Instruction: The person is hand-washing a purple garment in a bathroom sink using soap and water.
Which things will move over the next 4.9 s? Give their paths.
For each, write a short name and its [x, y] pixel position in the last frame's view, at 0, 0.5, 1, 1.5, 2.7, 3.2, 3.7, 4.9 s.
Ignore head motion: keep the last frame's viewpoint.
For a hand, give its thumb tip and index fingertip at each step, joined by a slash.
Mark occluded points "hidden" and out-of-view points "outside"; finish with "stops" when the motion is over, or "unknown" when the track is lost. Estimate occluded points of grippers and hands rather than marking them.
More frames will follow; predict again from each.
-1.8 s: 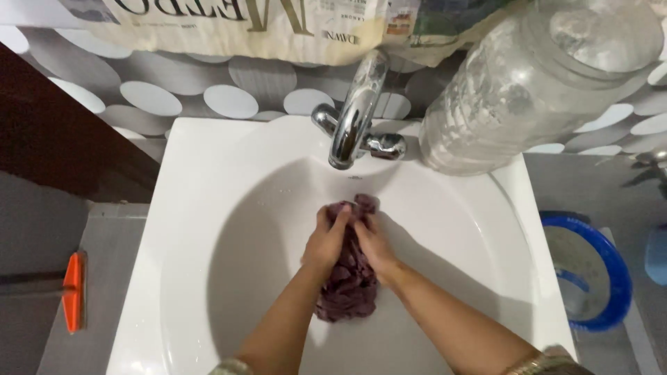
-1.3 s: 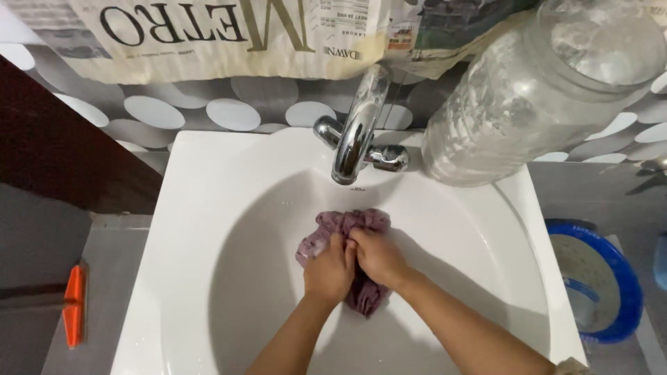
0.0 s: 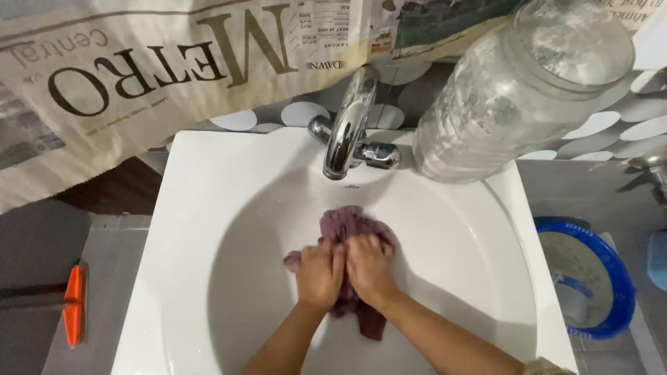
purple garment: [347, 266] [347, 281] [346, 276] [352, 256] [349, 280] [350, 263] [345, 261] [343, 268]
left hand: [342, 238]/[336, 237] [337, 212]/[327, 222] [338, 254]/[323, 242] [351, 249]/[348, 247] [346, 220]/[334, 227] [342, 249]/[328, 235] [340, 246]/[329, 234] [330, 211]/[324, 219]
right hand: [355, 239]/[355, 234] [341, 213]/[339, 216] [349, 246]/[357, 237] [353, 254]/[354, 250] [355, 230]/[357, 227] [357, 258]/[361, 236] [354, 259]/[358, 233] [350, 228]/[356, 220]

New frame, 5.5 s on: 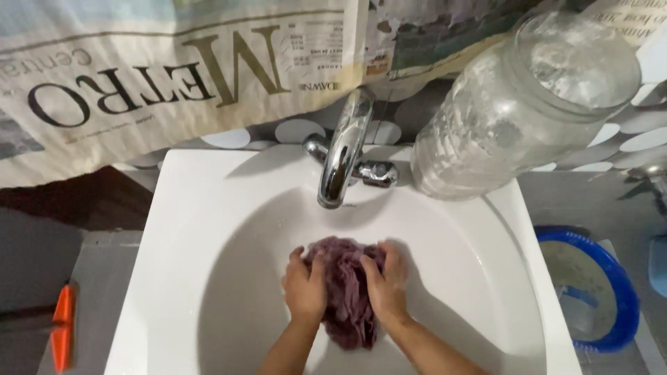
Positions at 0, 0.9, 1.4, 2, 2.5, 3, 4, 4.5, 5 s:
purple garment: [347, 288] [354, 296] [352, 285] [345, 280] [353, 292] [358, 332] [346, 306] [350, 343] [338, 305]
left hand: [330, 249]/[314, 238] [347, 238]/[338, 245] [349, 266]/[338, 263] [342, 282]/[335, 264] [270, 271]/[279, 268] [363, 294]/[370, 264] [258, 280]/[273, 269] [310, 327]/[299, 283] [286, 252]/[295, 238]
right hand: [351, 259]/[363, 239] [359, 244]/[355, 243] [358, 267]/[362, 257] [354, 269]/[357, 256] [461, 225]/[443, 225] [359, 320]/[350, 284] [425, 248]/[422, 223] [369, 302]/[345, 281] [366, 263]/[369, 236]

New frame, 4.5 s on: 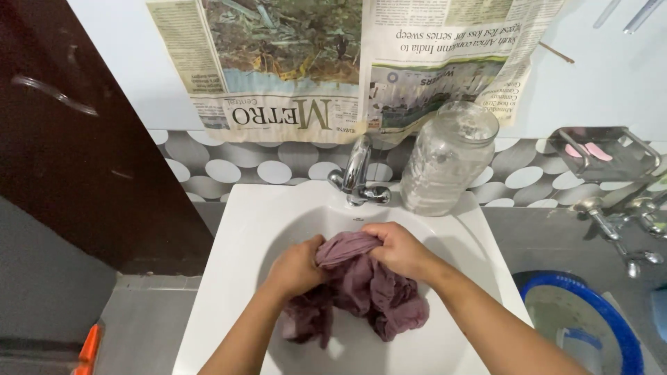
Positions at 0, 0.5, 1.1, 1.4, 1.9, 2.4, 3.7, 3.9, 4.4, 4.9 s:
purple garment: [356, 283] [348, 276] [358, 274] [358, 274] [353, 275] [359, 265] [364, 276] [364, 283] [357, 270] [353, 261]
left hand: [332, 270]/[325, 249] [315, 236]/[321, 232] [327, 238]/[319, 219] [325, 231]/[323, 215] [318, 215]/[328, 216] [325, 252]/[317, 240] [330, 221]/[350, 224] [334, 230]/[346, 231] [324, 223]/[338, 225] [312, 227]/[304, 216]
right hand: [368, 254]/[353, 243] [367, 245]/[369, 233] [371, 193]/[373, 203] [371, 199]/[380, 199] [325, 226]/[330, 210] [355, 196]/[347, 198] [334, 206]/[340, 215] [339, 207]/[340, 213] [338, 212]/[344, 210] [346, 223]/[347, 220]

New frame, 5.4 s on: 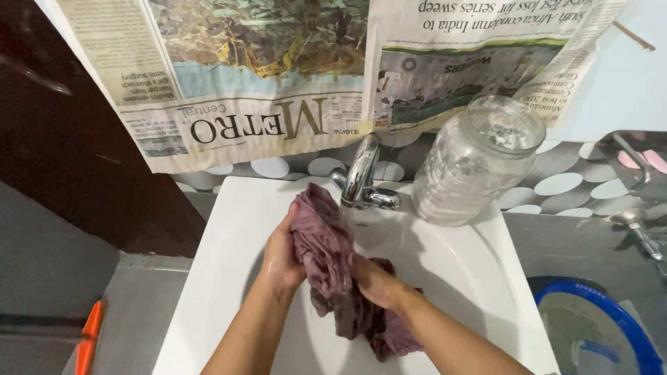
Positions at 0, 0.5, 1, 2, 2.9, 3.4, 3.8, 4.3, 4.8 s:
purple garment: [344, 279] [354, 288] [343, 290] [357, 322] [366, 307] [344, 295] [351, 307] [347, 293] [355, 307]
left hand: [295, 207]/[317, 208] [312, 255]/[300, 250] [302, 199]/[313, 211] [329, 243]/[340, 248] [335, 244]/[349, 251] [261, 228]/[278, 239] [319, 220]/[332, 227] [302, 208]/[318, 217] [338, 236]/[357, 242]
right hand: [335, 260]/[326, 241] [353, 237]/[340, 230] [348, 259]/[340, 260] [332, 238]/[333, 244] [353, 223]/[349, 221] [344, 255]/[335, 243] [327, 241]/[323, 240] [353, 232]/[344, 239] [347, 213]/[345, 220]

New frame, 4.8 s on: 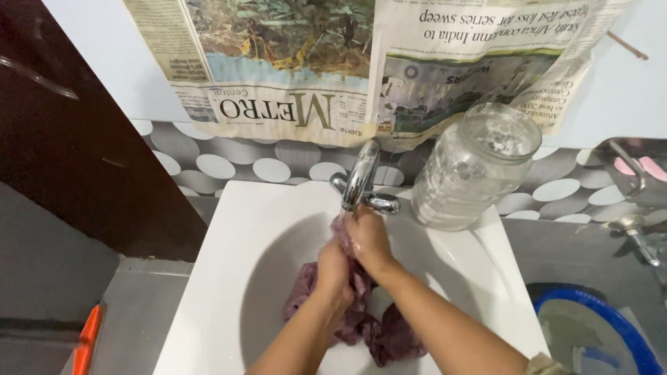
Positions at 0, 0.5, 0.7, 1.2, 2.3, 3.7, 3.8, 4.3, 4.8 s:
purple garment: [352, 302] [349, 304] [347, 319] [343, 294] [341, 288] [357, 297] [347, 299] [349, 302] [341, 293]
left hand: [337, 235]/[356, 241] [327, 226]/[348, 232] [310, 221]/[324, 231] [308, 215]/[313, 216] [281, 221]/[297, 220] [336, 237]/[350, 239] [333, 236]/[344, 242] [321, 237]/[334, 235] [331, 218]/[342, 228]
right hand: [346, 210]/[344, 217] [335, 217]/[333, 230] [312, 230]/[316, 239] [327, 208]/[334, 215] [346, 227]/[347, 226] [340, 211]/[344, 225] [336, 217]/[339, 226] [332, 210]/[341, 223] [335, 214]/[334, 220]

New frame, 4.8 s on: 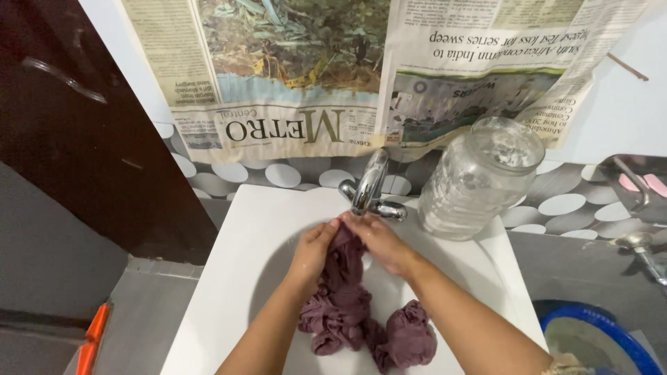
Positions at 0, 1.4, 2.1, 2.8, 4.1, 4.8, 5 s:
purple garment: [349, 302] [356, 309] [352, 298] [341, 283] [351, 287] [342, 293] [341, 289]
left hand: [340, 227]/[350, 238] [335, 236]/[351, 241] [326, 216]/[341, 219] [274, 186]/[281, 186] [283, 234]/[296, 237] [331, 229]/[343, 229] [317, 232]/[336, 236]
right hand: [344, 223]/[343, 230] [342, 215]/[348, 227] [367, 232]/[349, 240] [351, 257]/[348, 248] [366, 252]/[362, 241] [347, 242]/[340, 240] [352, 240]/[338, 243]

